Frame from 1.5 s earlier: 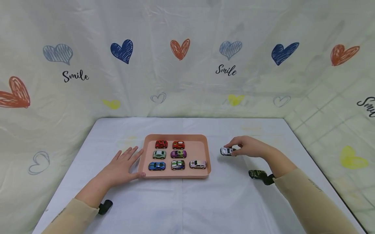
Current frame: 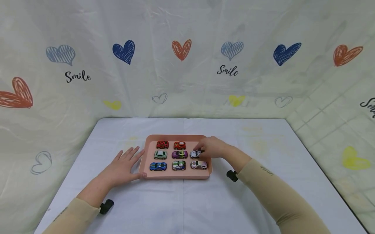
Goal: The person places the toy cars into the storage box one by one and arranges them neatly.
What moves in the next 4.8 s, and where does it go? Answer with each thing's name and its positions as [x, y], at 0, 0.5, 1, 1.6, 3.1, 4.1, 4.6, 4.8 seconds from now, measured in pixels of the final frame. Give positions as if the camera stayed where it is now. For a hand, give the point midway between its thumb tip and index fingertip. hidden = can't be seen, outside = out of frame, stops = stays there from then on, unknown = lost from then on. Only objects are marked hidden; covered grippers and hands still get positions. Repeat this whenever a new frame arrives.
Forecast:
right hand: [201, 155] [202, 155] [202, 154] [204, 152] [242, 165] [261, 177] stops

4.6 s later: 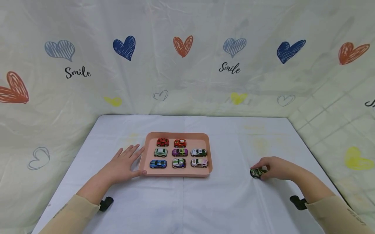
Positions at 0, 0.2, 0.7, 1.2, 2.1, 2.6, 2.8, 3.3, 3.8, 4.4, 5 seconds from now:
green camouflage toy car: [258, 172] [258, 171] [254, 167] [245, 162] [224, 148] [212, 142] [207, 141] [198, 140] [197, 143] stops
right hand: [261, 175] [261, 174] [256, 170] [247, 164] [227, 150] [214, 144] [209, 143] [199, 142] [199, 145] stops

